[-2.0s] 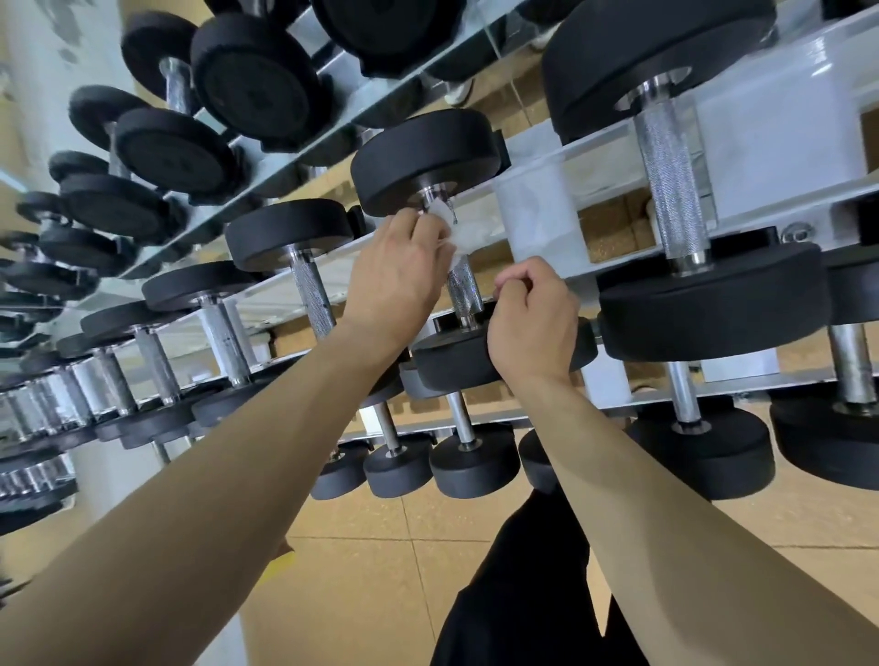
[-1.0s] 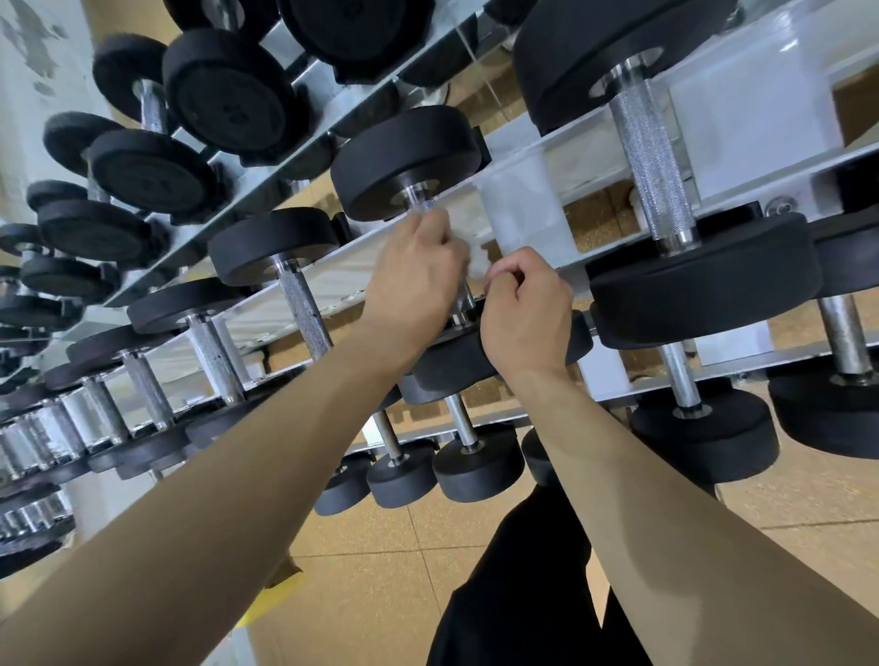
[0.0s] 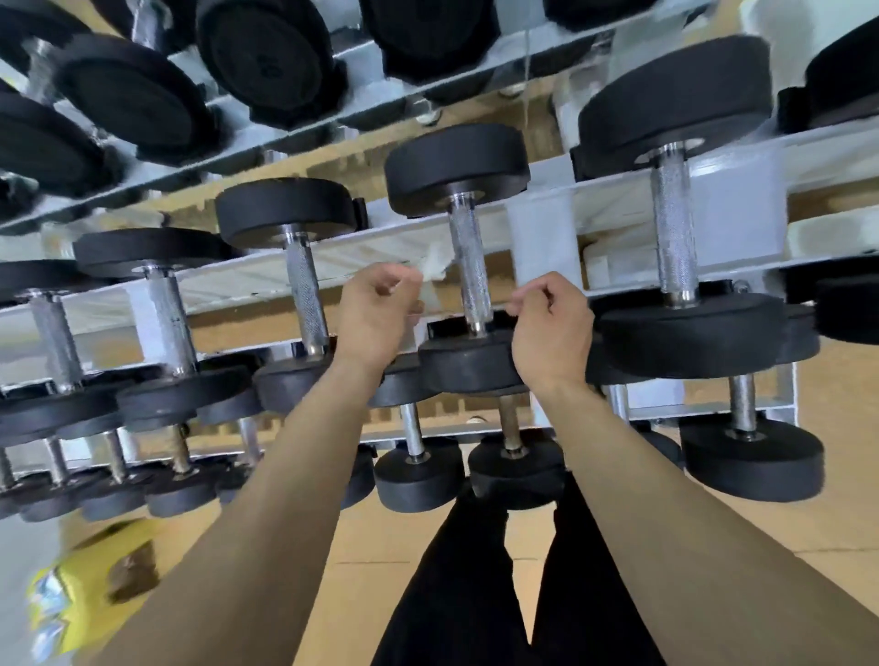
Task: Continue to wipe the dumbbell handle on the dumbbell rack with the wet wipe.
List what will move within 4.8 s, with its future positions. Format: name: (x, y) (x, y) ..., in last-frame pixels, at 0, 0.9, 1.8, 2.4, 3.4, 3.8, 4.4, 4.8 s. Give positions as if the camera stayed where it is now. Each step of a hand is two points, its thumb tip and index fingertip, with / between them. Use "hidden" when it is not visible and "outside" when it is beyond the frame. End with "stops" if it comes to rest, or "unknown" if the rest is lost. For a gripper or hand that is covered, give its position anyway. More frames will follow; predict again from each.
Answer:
white wet wipe: (427, 271) (461, 295) (444, 295) (471, 313) (538, 257) (546, 336) (504, 324) (485, 274)
left hand: (416, 274)/(422, 280) (463, 285)/(465, 307) (416, 286)/(430, 277) (418, 295)/(421, 291) (439, 366)/(423, 349) (529, 325)/(539, 301) (442, 299)/(430, 284) (381, 294)/(403, 258)
right hand: (539, 295)/(512, 299) (541, 298)/(511, 306) (495, 279)/(478, 277) (478, 253)/(469, 285) (617, 149)/(587, 138) (559, 179)/(560, 224) (567, 265)/(547, 254) (577, 220)/(536, 224)

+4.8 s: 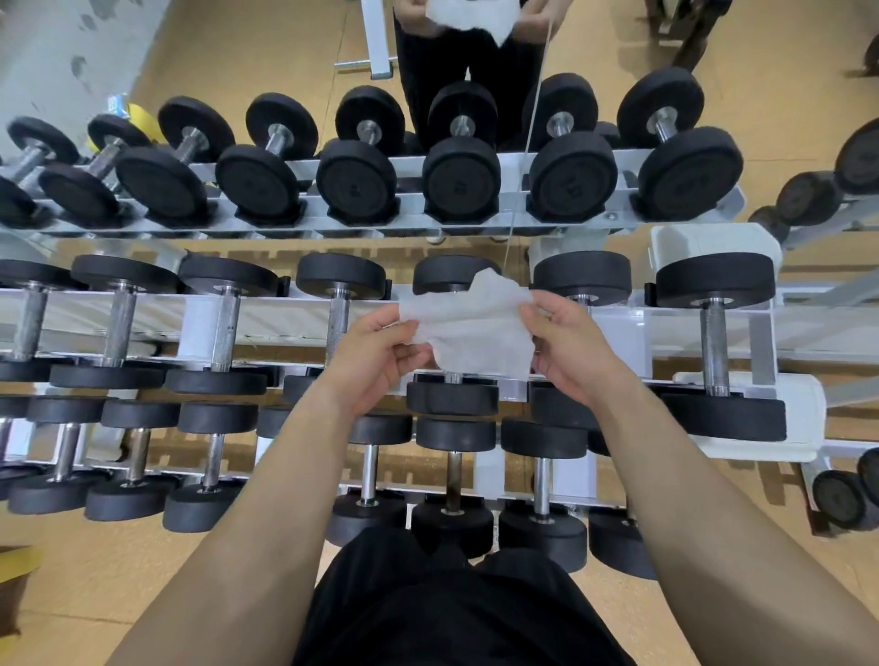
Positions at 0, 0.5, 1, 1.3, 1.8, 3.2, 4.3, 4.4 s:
white wet wipe: (471, 328) (470, 339) (458, 327) (456, 329) (450, 328) (449, 343) stops
left hand: (416, 326)/(430, 312) (452, 331)/(435, 332) (430, 321)/(430, 314) (434, 324)/(433, 319) (440, 325)/(433, 316) (412, 354)/(419, 354) stops
right hand: (519, 312)/(500, 309) (489, 345)/(503, 305) (482, 331)/(478, 319) (476, 328)/(487, 322) (453, 313)/(466, 320) (424, 366)/(433, 360) (421, 354)/(439, 348) (429, 358)/(439, 356)

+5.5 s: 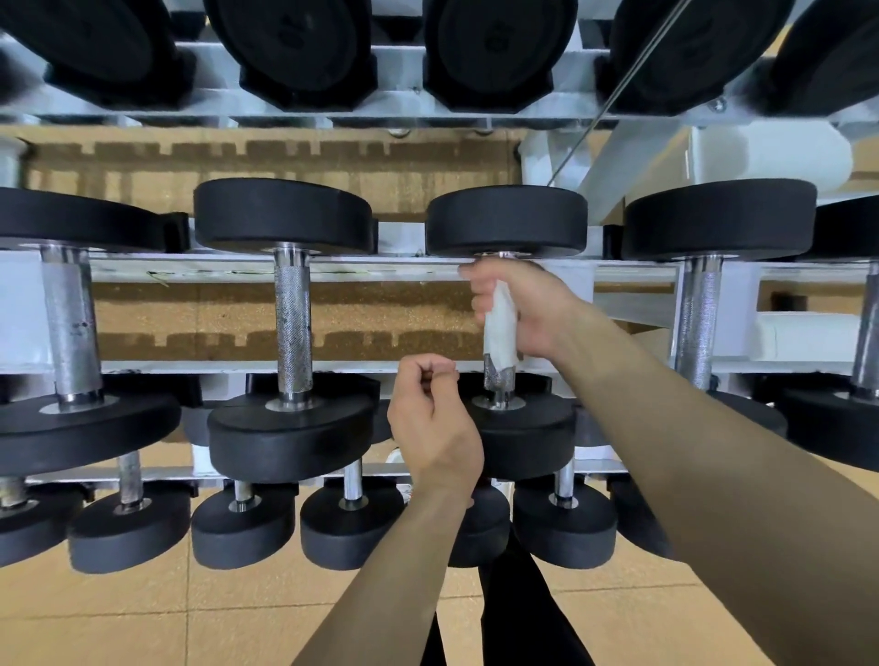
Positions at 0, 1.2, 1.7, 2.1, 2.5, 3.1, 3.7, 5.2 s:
white wet wipe: (500, 324) (500, 326) (556, 376) (547, 367) (540, 364) (498, 340) (533, 315) (543, 357)
left hand: (439, 367)/(456, 372) (440, 363)/(457, 361) (546, 399)/(537, 322) (469, 330)/(486, 345) (545, 351)/(512, 297) (424, 305)/(426, 315) (537, 275)/(513, 284) (520, 370)/(519, 397)
right hand: (453, 277)/(480, 273) (511, 322)/(514, 361) (592, 331)/(571, 350) (580, 292)/(597, 335) (534, 283)/(525, 322) (570, 343)/(570, 307) (564, 351)/(564, 335) (658, 433)/(638, 419)

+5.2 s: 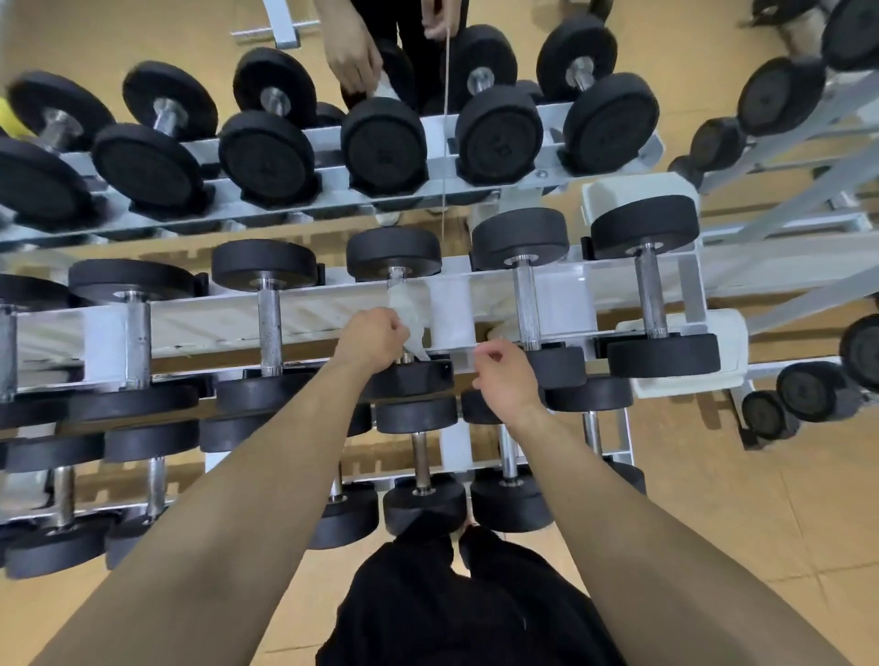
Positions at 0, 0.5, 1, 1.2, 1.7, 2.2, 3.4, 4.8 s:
white wet wipe: (409, 319) (493, 330) (582, 327) (606, 336) (568, 331) (549, 309) (522, 297) (523, 313)
left hand: (397, 328)/(399, 344) (475, 335)/(484, 342) (566, 333)/(577, 324) (575, 340)/(580, 337) (539, 308)/(540, 305) (503, 290)/(498, 279) (489, 310)/(487, 302) (491, 307)/(491, 304)
right hand: (481, 355)/(472, 350) (495, 311)/(488, 312) (578, 323)/(565, 313) (604, 315)/(621, 317) (588, 317)/(584, 310) (571, 282)/(564, 277) (500, 269)/(502, 274) (505, 302)/(512, 303)

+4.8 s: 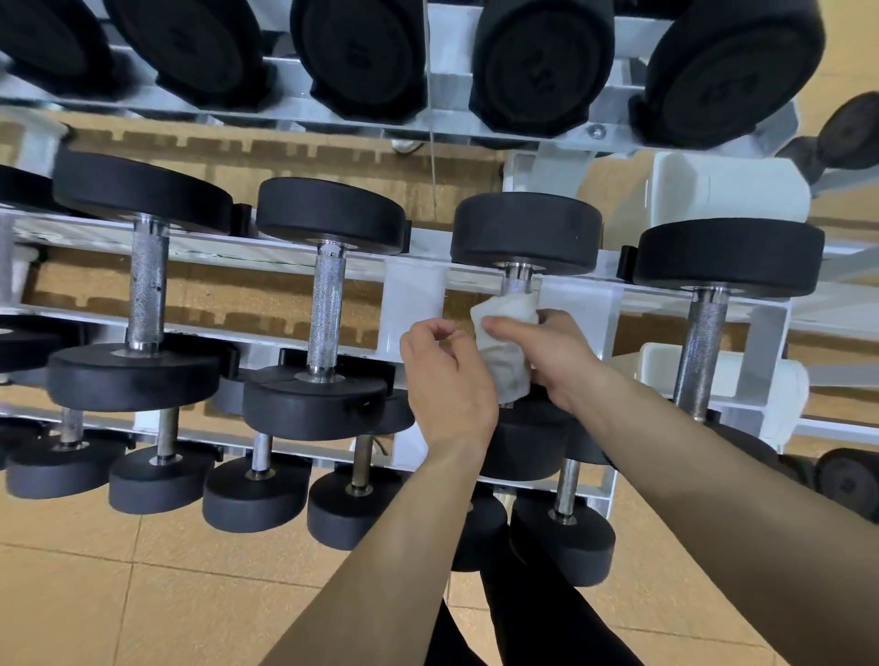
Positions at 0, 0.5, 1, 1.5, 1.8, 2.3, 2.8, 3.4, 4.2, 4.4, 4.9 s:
white wet wipe: (504, 343) (500, 333) (502, 340) (506, 329) (500, 327) (511, 336) (506, 330) (524, 365) (530, 377) (523, 379) (515, 396)
left hand: (451, 333)/(454, 328) (453, 333)/(458, 327) (453, 332)/(460, 329) (453, 333)/(459, 330) (455, 332)/(461, 330) (456, 330)/(468, 331) (460, 328)/(473, 329) (489, 318)/(502, 326) (483, 336)/(492, 345) (493, 362)/(500, 372) (517, 373)/(531, 387)
right hand: (481, 323)/(495, 323) (482, 305)/(475, 308) (476, 335)/(482, 341) (478, 316)/(478, 327) (471, 310)/(480, 313) (474, 328)/(472, 337) (479, 276)/(493, 287) (520, 339)/(517, 363) (525, 359)/(525, 359) (522, 358)/(535, 353) (545, 368)/(538, 329)

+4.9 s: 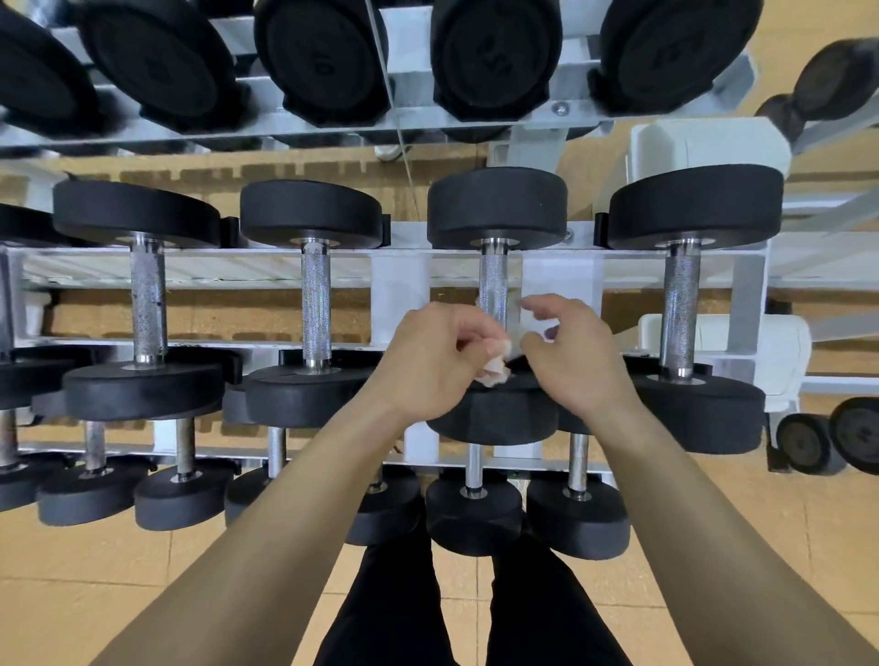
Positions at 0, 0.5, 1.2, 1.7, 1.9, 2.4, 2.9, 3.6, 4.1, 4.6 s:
white wet wipe: (497, 360) (517, 357) (483, 353) (486, 344) (489, 336) (492, 308) (491, 294) (484, 333) (486, 344) (480, 331)
left hand: (497, 339)/(510, 349) (480, 329)/(505, 323) (468, 343)/(464, 344) (467, 327)/(464, 322) (461, 326)/(458, 321) (463, 298)/(461, 302) (463, 289)/(463, 298) (444, 327)/(444, 329) (445, 323)/(438, 317) (463, 324)/(445, 312)
right hand: (528, 335)/(519, 299) (507, 349)/(507, 328) (524, 328)/(521, 335) (522, 302)/(519, 308) (527, 292)/(519, 291) (532, 276)/(536, 290) (518, 274)/(519, 279) (518, 308)/(525, 319) (525, 341)/(545, 347) (512, 326)/(545, 303)

